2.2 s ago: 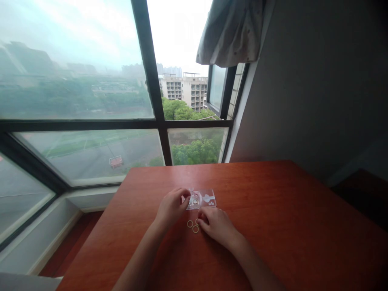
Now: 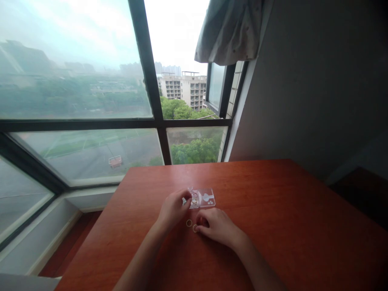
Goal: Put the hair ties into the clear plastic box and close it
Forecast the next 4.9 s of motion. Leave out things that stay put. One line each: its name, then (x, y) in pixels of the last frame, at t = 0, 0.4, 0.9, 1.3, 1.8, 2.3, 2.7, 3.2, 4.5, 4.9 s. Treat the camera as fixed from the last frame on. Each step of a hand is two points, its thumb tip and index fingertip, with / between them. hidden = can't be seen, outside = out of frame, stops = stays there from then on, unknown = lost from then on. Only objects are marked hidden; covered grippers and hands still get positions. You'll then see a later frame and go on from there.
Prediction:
small yellow hair tie: (195, 228) (197, 229) (200, 205) (200, 205) (195, 202) hidden hidden hidden hidden hidden
small yellow hair tie: (189, 223) (189, 223) (189, 223) (189, 223) (189, 223) (189, 223) (189, 223) (189, 223) (199, 202) (195, 202)
left hand: (188, 200)/(191, 202) (188, 199)/(190, 201) (195, 205)/(197, 207) (196, 208)/(200, 209) (193, 201)/(194, 204) (188, 199)/(190, 201) (187, 199)/(189, 200) (187, 199)/(189, 200) (198, 203)/(200, 204) (193, 200)/(193, 204)
right hand: (199, 228)/(198, 226) (200, 228)/(199, 228) (203, 207)/(202, 209) (203, 205)/(203, 208) (203, 206)/(202, 208) (201, 212)/(200, 213) (193, 224)/(193, 223) (192, 223)/(194, 222) (205, 201)/(205, 205) (205, 202)/(205, 205)

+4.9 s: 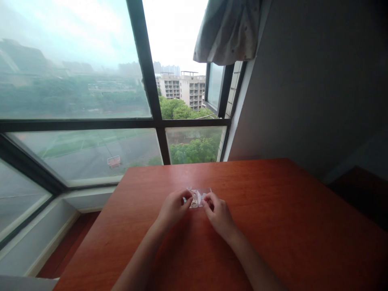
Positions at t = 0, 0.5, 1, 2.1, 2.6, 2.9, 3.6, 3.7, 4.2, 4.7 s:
left hand: (192, 200)/(192, 203) (189, 199)/(190, 200) (189, 205)/(186, 187) (188, 208)/(187, 188) (195, 209)/(193, 187) (194, 210)/(194, 188) (195, 215)/(195, 190) (195, 215)/(195, 190) (195, 215)/(196, 192) (195, 214)/(196, 196)
right hand: (204, 202)/(204, 205) (204, 203)/(203, 204) (215, 197)/(216, 188) (208, 202)/(210, 188) (204, 208)/(197, 197) (206, 207)/(196, 201) (203, 212)/(198, 195) (203, 213)/(197, 200) stops

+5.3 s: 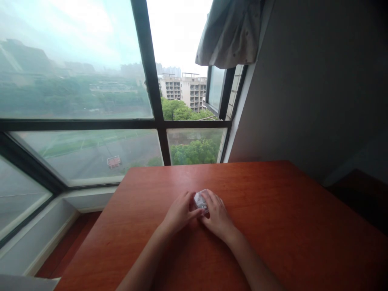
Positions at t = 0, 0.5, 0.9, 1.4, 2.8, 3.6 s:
clear plastic box with hinged lid: (201, 201) (204, 199) (231, 188) (244, 193) stops
left hand: (201, 210)/(198, 197) (200, 206)/(199, 200) (199, 207)/(198, 200) (198, 208)/(199, 202) (194, 207)/(195, 210) (194, 208)/(194, 210)
right hand: (202, 213)/(201, 195) (205, 208)/(204, 192) (231, 193)/(232, 182) (241, 196)/(245, 185) (205, 206)/(199, 206) (205, 207)/(200, 208)

